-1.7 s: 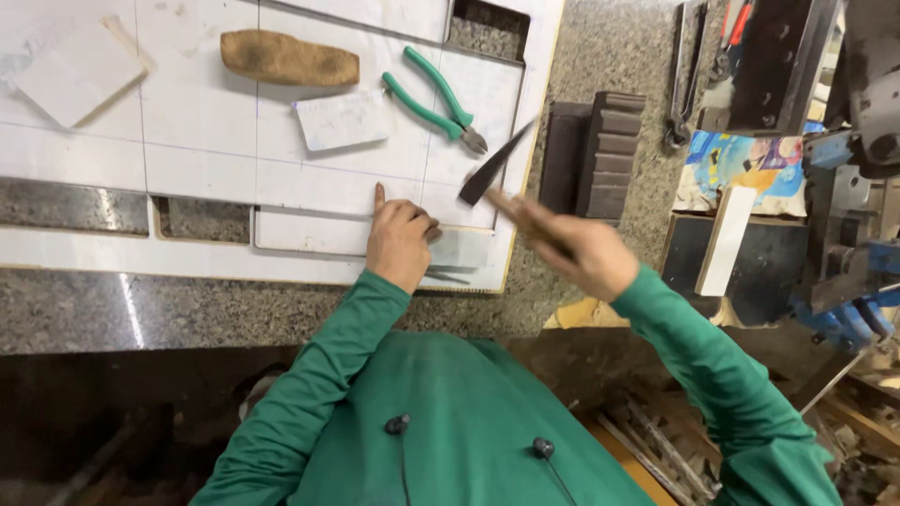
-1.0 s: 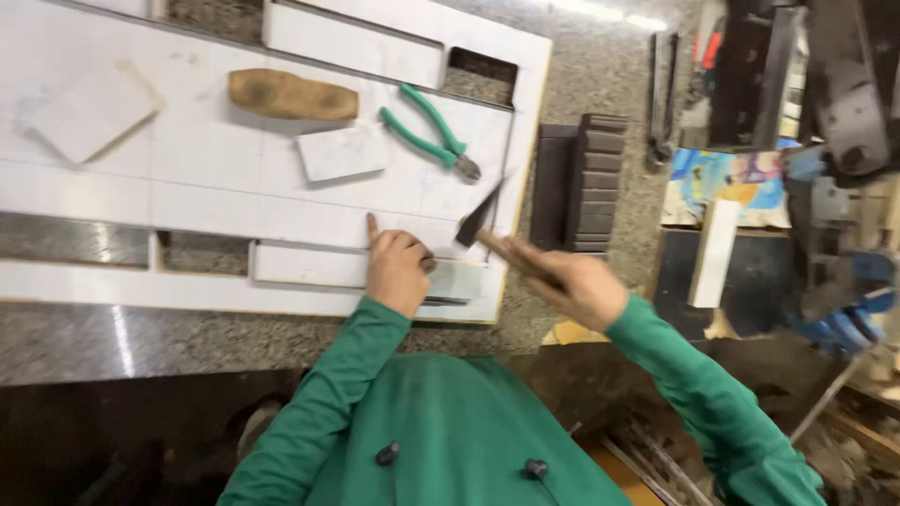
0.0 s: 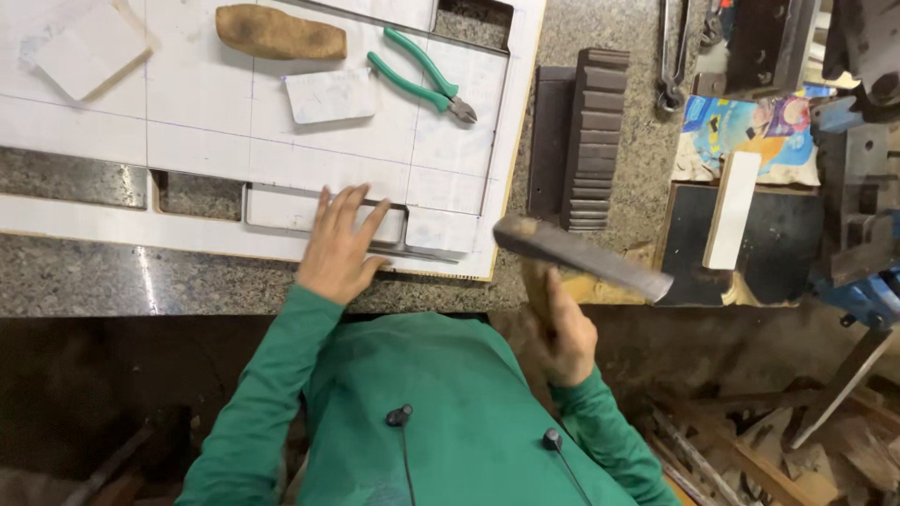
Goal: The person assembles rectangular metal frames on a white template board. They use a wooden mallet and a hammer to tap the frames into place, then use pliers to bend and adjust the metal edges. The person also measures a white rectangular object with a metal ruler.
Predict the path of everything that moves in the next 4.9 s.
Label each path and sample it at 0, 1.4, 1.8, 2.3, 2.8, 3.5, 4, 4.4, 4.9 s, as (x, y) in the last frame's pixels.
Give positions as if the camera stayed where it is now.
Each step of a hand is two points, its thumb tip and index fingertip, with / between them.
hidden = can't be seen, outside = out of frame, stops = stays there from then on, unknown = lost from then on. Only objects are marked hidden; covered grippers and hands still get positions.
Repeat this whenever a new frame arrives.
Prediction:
wooden-handled hammer: (541, 281) (505, 273) (521, 269) (460, 280) (485, 296) (556, 285) (531, 299) (475, 274) (491, 270)
left hand: (390, 255)/(386, 201) (370, 245)/(362, 195) (387, 219)/(388, 181) (384, 225)/(381, 187) (379, 217)/(375, 181) (372, 214)/(374, 186) stops
right hand: (526, 309)/(548, 269) (472, 269)/(479, 280) (487, 331)/(517, 293) (448, 316)/(490, 281) (470, 327)/(504, 294) (499, 336)/(534, 310) (467, 327)/(492, 301) (465, 320)/(493, 286) (485, 316)/(509, 286)

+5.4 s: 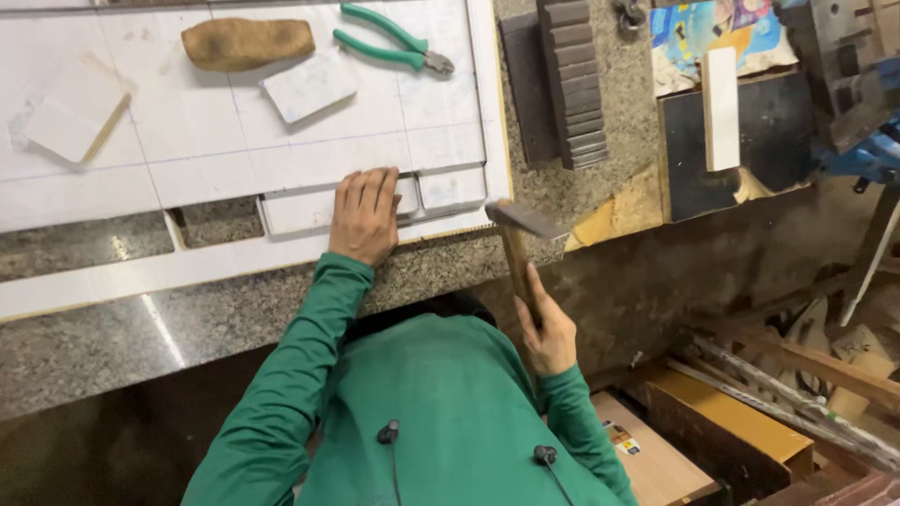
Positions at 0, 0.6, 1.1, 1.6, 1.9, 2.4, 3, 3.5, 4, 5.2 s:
wooden-handled hammer: (516, 256) (507, 183) (458, 157) (565, 168) (680, 178) (636, 159) (607, 154) stops
green-handled pliers: (397, 45) (397, 45) (397, 45) (397, 45) (397, 45) (397, 45) (397, 45) (376, 98) (372, 66) (382, 114)
small white rectangular block: (309, 87) (309, 87) (309, 87) (309, 87) (309, 87) (309, 87) (309, 87) (309, 87) (338, 82) outside
left hand: (397, 196)/(394, 168) (385, 189)/(382, 162) (379, 187)/(377, 163) (372, 188)/(369, 165) (380, 195)/(377, 172) (389, 243)/(374, 210) (400, 260)/(383, 230) (264, 141)/(229, 89) (310, 103)/(326, 44) (388, 16)/outside
right hand: (519, 298)/(532, 261) (494, 224)/(503, 190) (424, 144)/(435, 149) (514, 148)/(518, 162) (645, 173)/(649, 180) (618, 148)/(632, 143) (477, 113)/(480, 83) (383, 125)/(388, 106) (354, 119)/(374, 67) (444, 10)/outside

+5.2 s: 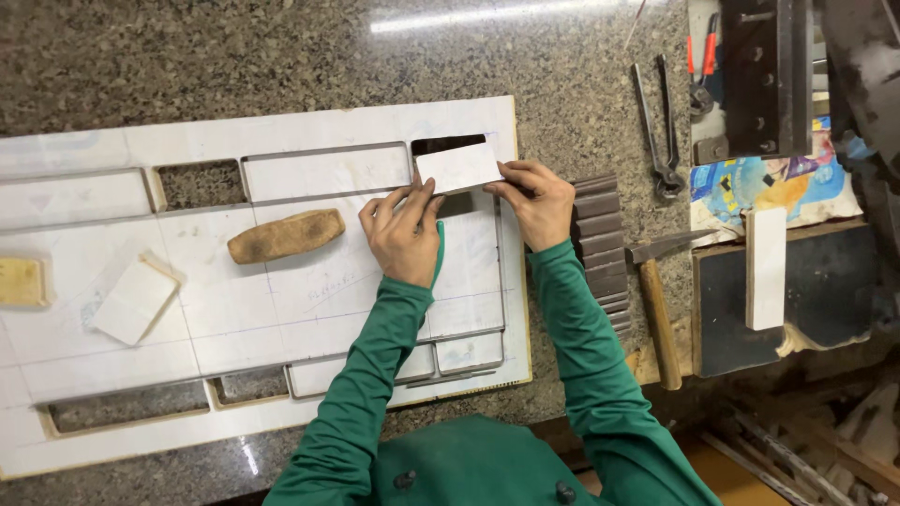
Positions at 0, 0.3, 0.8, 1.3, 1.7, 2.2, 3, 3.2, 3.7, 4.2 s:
wooden-handled hammer: (655, 302) (655, 302) (655, 302) (655, 302) (655, 302) (655, 302) (734, 329) (689, 274) (512, 231) (464, 195)
small white rectangular block: (458, 167) (459, 165) (455, 149) (463, 156) (459, 154) (457, 147) (437, 148) stops
worn wooden mallet block: (287, 236) (287, 236) (287, 236) (287, 236) (287, 236) (287, 236) (293, 222) (277, 219) stops
left hand: (436, 198)/(429, 182) (431, 197)/(428, 184) (426, 179)/(427, 168) (455, 187)/(461, 138) (451, 182)/(459, 137) (446, 179)/(450, 129) (389, 191)/(389, 174) (384, 192)/(389, 173) (384, 199)/(386, 183) (389, 202)/(387, 185)
right hand: (492, 185)/(502, 167) (491, 182)/(500, 163) (485, 176)/(499, 161) (484, 182)/(476, 143) (477, 176)/(478, 139) (474, 176)/(478, 127) (706, 360)/(721, 334) (663, 315)/(706, 282) (548, 246)/(510, 219) (510, 220)/(468, 187)

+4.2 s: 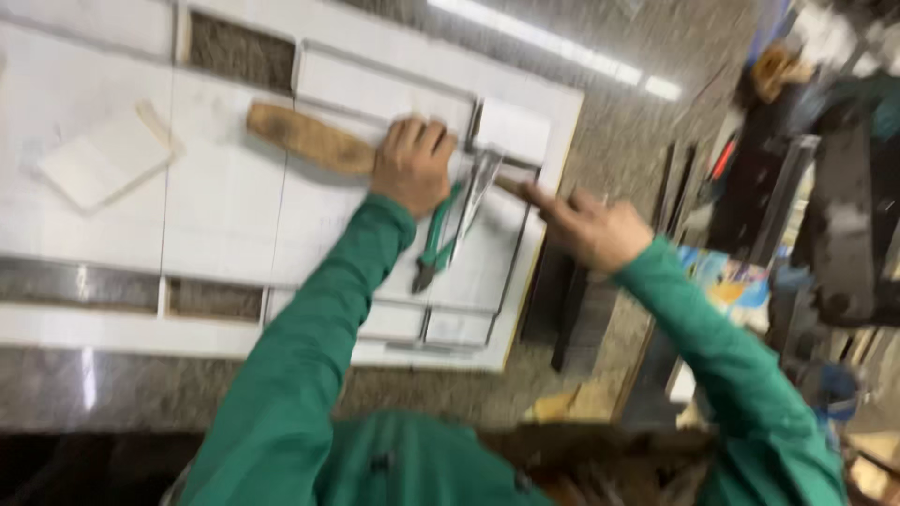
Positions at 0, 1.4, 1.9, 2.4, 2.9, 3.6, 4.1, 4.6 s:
wooden-handled hammer: (520, 193) (514, 189) (514, 212) (528, 181) (560, 175) (518, 186) (548, 162) (581, 170)
left hand: (448, 172)/(454, 154) (442, 168)/(450, 153) (440, 171)/(449, 156) (439, 158)/(447, 147) (435, 155)/(438, 142) (442, 147)/(444, 132) (439, 144)/(443, 131) (432, 145)/(435, 132)
right hand: (559, 233)/(539, 187) (564, 227)/(536, 194) (535, 241)/(527, 202) (522, 213)/(541, 169) (544, 214)/(570, 179) (512, 203)/(532, 173) (531, 201)/(556, 164) (536, 209)/(565, 174)

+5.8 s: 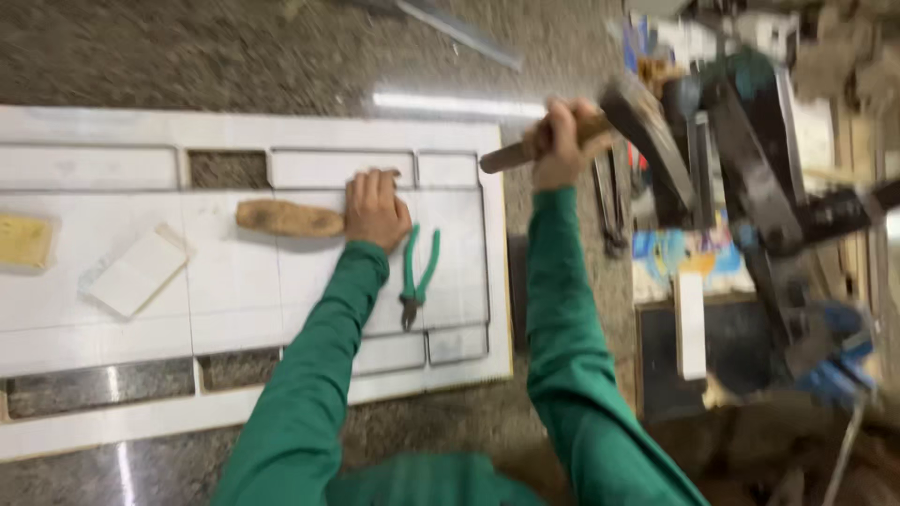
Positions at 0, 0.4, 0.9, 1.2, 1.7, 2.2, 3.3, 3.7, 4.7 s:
wooden-handled hammer: (584, 134) (486, 102) (502, 154) (490, 128) (573, 108) (518, 92) (545, 99) (543, 103) (635, 170)
left hand: (398, 199)/(400, 174) (388, 197)/(393, 165) (383, 188)/(391, 160) (377, 181)/(386, 156) (388, 186)/(397, 161) (399, 186)/(411, 162) (401, 186)/(411, 165) (401, 185)/(412, 164) (402, 178)/(408, 158)
right hand: (554, 105)/(564, 116) (457, 91)/(465, 96) (456, 143)/(460, 152) (462, 120)/(469, 126) (556, 93)/(572, 95) (483, 81)/(490, 97) (515, 91)/(517, 105) (506, 90)/(509, 106) (615, 163)/(613, 171)

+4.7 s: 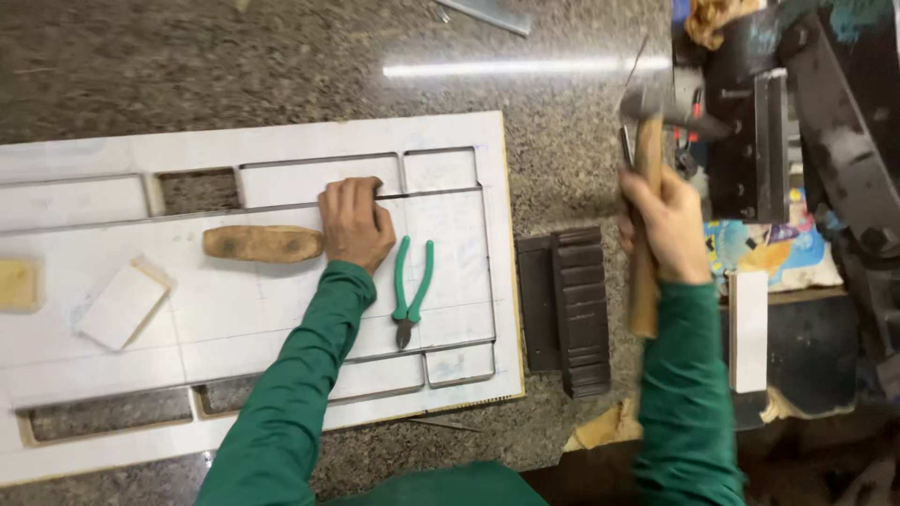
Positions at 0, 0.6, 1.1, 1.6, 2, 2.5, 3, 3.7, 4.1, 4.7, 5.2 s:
wooden-handled hammer: (648, 190) (624, 299) stops
green-handled pliers: (411, 292) (411, 292) (411, 292) (411, 292) (411, 292) (406, 325) (501, 253) (475, 210) (478, 212) (451, 217) (448, 216)
thin metal strip: (443, 424) (443, 424) (443, 424) (435, 416) (475, 322) (458, 324) (477, 344) stops
right hand: (623, 180)/(624, 187) (611, 296)/(628, 278) (537, 425)/(537, 413) (461, 442)/(460, 430) (482, 373)/(489, 353) (446, 341)/(457, 311) (536, 217)/(507, 221) (467, 186)/(492, 162) (506, 175)/(500, 171) (471, 200)/(465, 190) (456, 187)/(464, 190)

